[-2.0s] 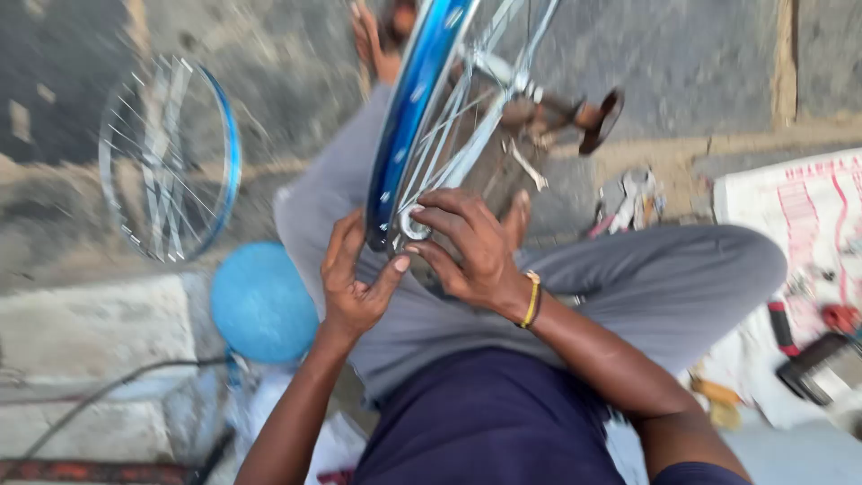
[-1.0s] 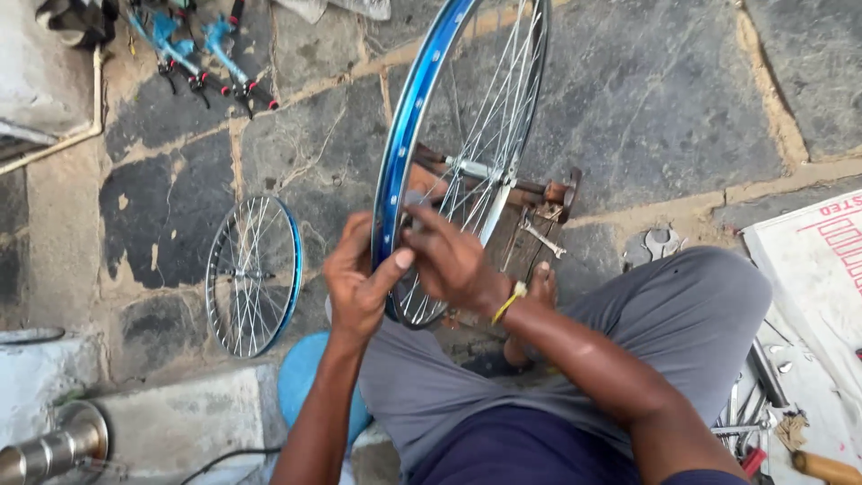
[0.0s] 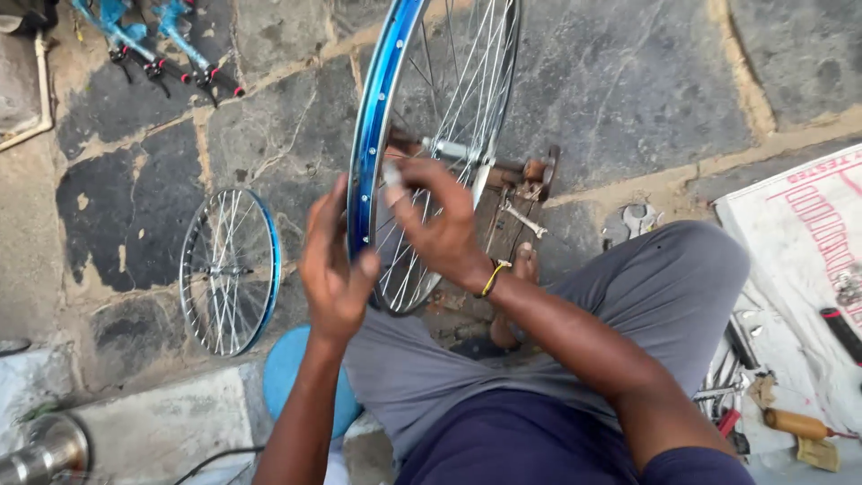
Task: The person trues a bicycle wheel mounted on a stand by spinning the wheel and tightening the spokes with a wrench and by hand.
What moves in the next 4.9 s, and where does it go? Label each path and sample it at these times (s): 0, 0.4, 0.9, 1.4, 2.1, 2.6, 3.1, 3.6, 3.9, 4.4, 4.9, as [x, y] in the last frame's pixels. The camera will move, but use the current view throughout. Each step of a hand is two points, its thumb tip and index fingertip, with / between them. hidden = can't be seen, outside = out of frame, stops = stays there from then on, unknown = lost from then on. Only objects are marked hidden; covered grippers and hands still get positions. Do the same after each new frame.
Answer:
small round metal spoke wrench: [392, 175] [390, 217] [392, 195] [395, 191] [426, 157] [390, 220] [397, 213] [395, 219] [430, 200] [458, 214] [469, 211]
left hand: [380, 241]/[340, 180] [384, 253]/[358, 227] [389, 248]/[375, 221] [390, 241]/[374, 213] [386, 252]/[333, 187] [393, 251]/[366, 226] [399, 237]/[383, 203] [392, 236]/[369, 209] [337, 210]/[363, 212] [401, 207]/[409, 210] [401, 198]/[421, 221]
right hand: [393, 196]/[398, 177] [397, 235]/[389, 205] [398, 237]/[390, 212] [390, 237]/[387, 217] [420, 174]/[431, 162] [391, 235]/[379, 207] [397, 219]/[402, 191] [398, 225]/[395, 196] [427, 220]/[439, 202] [435, 209]/[452, 220] [445, 210]/[462, 214]

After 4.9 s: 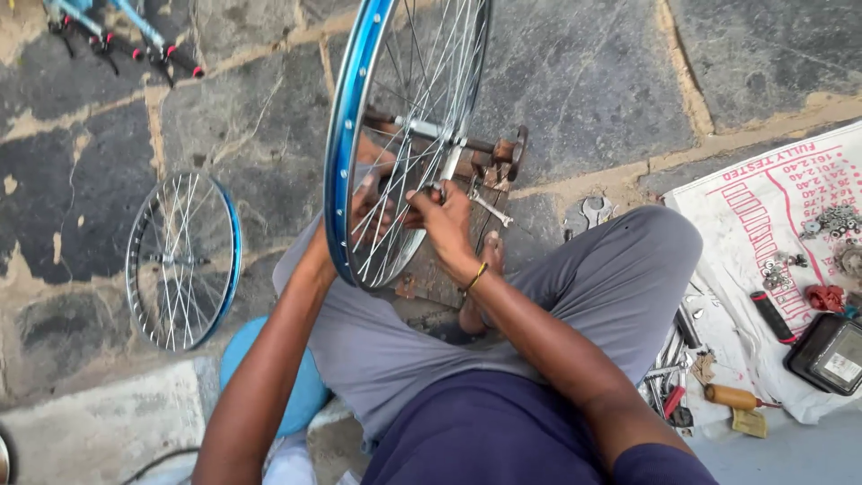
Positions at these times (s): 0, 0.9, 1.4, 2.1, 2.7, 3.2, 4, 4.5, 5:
small round metal spoke wrench: [435, 193] [431, 199] [437, 202] [425, 184] [346, 216] [345, 217] [342, 192] [341, 218] [335, 207]
left hand: [367, 181]/[388, 204] [367, 181]/[384, 209] [363, 180]/[384, 197] [317, 174]/[336, 179] [321, 229]/[320, 227] [319, 217]/[308, 204] [300, 190]/[320, 197] [313, 221]/[306, 213] [307, 214]/[311, 218]
right hand: [411, 191]/[428, 197] [409, 192]/[419, 203] [417, 196]/[433, 209] [412, 195]/[425, 188] [358, 241]/[337, 201] [344, 243]/[335, 196] [343, 197]/[349, 179] [344, 232]/[337, 202] [346, 212]/[338, 195]

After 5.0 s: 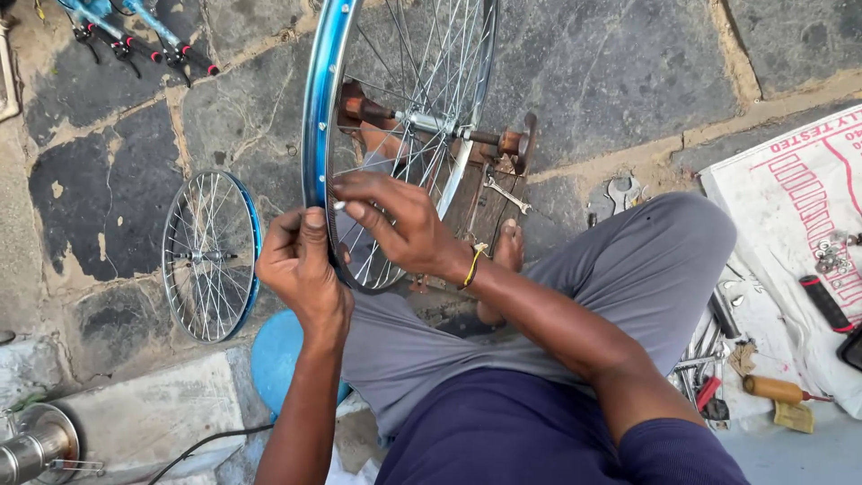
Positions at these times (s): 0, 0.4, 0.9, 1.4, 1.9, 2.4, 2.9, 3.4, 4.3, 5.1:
small round metal spoke wrench: [339, 205] [349, 200] [349, 197] [352, 196] [350, 200] [347, 181] [342, 177] [364, 190] [382, 159] [349, 194]
left hand: [312, 212]/[317, 216] [323, 208]/[329, 197] [325, 205]/[313, 186] [321, 197]/[331, 207] [321, 204]/[331, 213] [316, 179]/[334, 194] [309, 177]/[313, 179] [323, 204]/[324, 197] [306, 190]/[320, 179] [323, 191]/[333, 190]
right hand: [351, 209]/[342, 192] [344, 225]/[353, 206] [350, 223]/[357, 197] [364, 217]/[338, 171] [348, 231]/[338, 180] [351, 192]/[359, 172] [341, 191]/[342, 161] [372, 211]/[362, 179] [382, 177]/[390, 158] [347, 217]/[352, 189]

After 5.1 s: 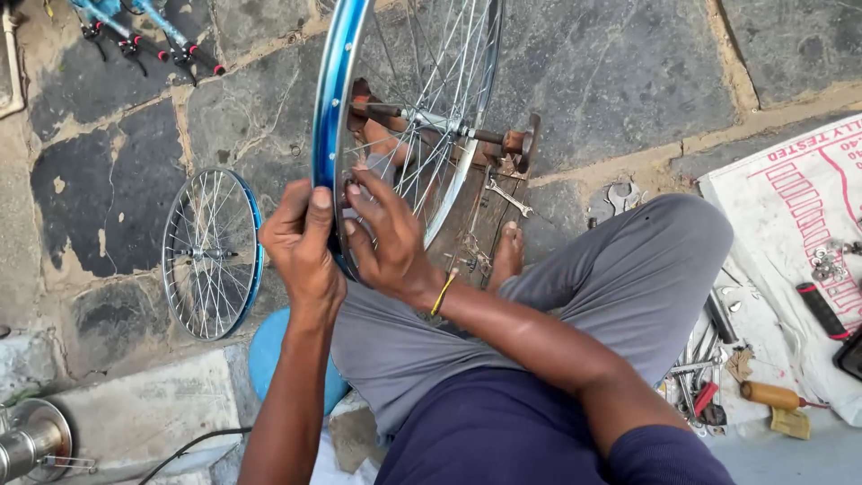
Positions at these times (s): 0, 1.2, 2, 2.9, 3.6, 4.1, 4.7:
left hand: [324, 192]/[333, 192] [319, 183]/[335, 187] [318, 191]/[321, 189] [318, 184]/[327, 193] [318, 192]/[328, 195] [327, 182]/[338, 181] [308, 233]/[339, 220]
right hand: [347, 219]/[353, 191] [356, 208]/[360, 169] [356, 207]/[368, 172] [340, 218]/[351, 187] [353, 215]/[334, 173] [350, 204]/[361, 182] [464, 246]/[479, 242]

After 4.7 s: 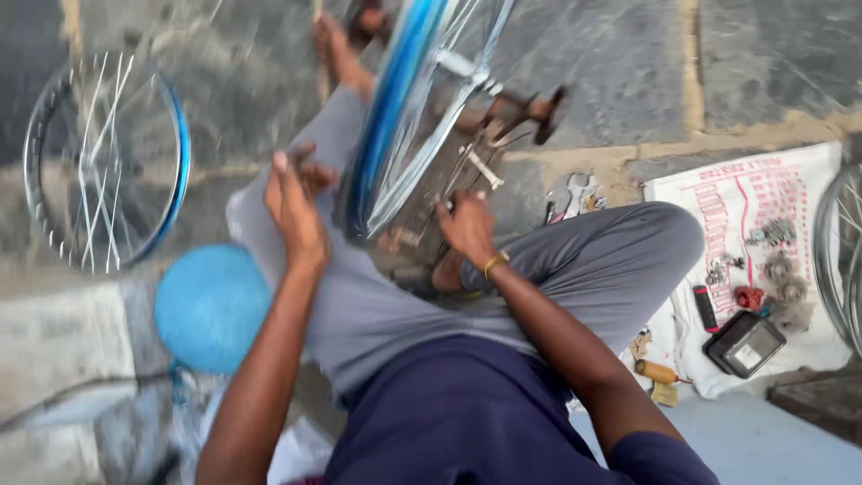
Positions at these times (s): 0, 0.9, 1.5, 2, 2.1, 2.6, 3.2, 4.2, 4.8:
blue-rimmed bicycle wheel: [434, 65] [436, 68] [439, 42] [431, 66] [429, 68] [425, 66] [405, 49] [410, 38] [411, 52]
left hand: [272, 173]/[309, 162] [393, 232]/[384, 231] [456, 75]/[401, 15] [394, 234]/[381, 227] [397, 232]/[388, 230] [386, 236]/[366, 227] [376, 240]/[342, 212] [380, 154]/[350, 101] [393, 149]/[383, 87]
right hand: [435, 210]/[448, 208] [422, 196]/[455, 212] [440, 204]/[457, 211] [425, 194]/[457, 211] [426, 194]/[456, 210] [424, 195]/[456, 211] [435, 196]/[450, 185] [380, 138]/[362, 68] [412, 130]/[420, 98]

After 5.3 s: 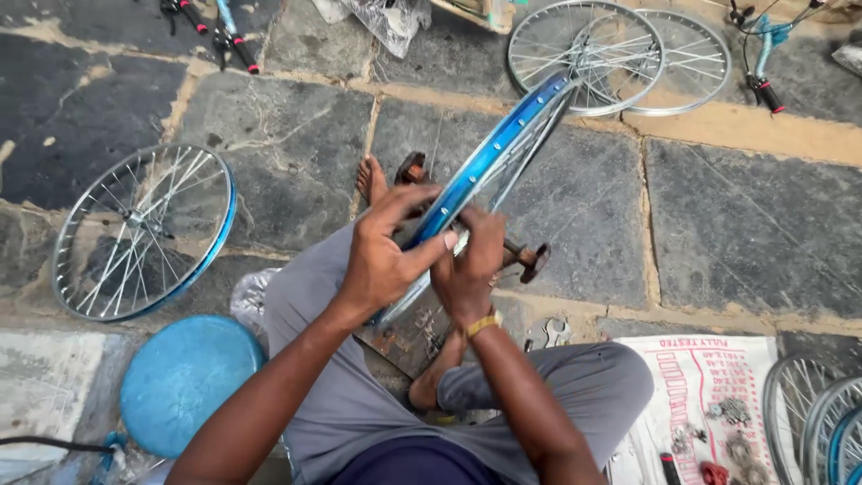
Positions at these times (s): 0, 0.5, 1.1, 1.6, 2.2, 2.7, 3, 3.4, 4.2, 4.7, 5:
blue-rimmed bicycle wheel: [478, 194] [477, 180] [477, 193] [489, 179] [485, 180] [469, 173] [479, 182] stops
small round metal spoke wrench: [461, 241] [453, 248] [445, 255] [457, 240] [456, 239] [467, 227] [456, 239] [441, 257] [445, 253] [455, 237] [449, 257]
left hand: [448, 231]/[435, 184] [423, 277]/[409, 219] [429, 268]/[411, 233] [443, 251]/[424, 226] [442, 251]/[424, 221] [423, 280]/[400, 196] [430, 272]/[406, 217] [433, 264]/[405, 233] [436, 254]/[408, 202] [437, 250]/[422, 223] [440, 251]/[423, 214]
right hand: [431, 228]/[453, 208] [436, 239]/[437, 223] [420, 253]/[418, 226] [436, 243]/[439, 213] [436, 241]/[438, 204] [466, 230]/[480, 214] [432, 253]/[441, 233] [436, 261]/[449, 224] [414, 239]/[437, 224] [436, 245]/[430, 214] [435, 247]/[446, 235]

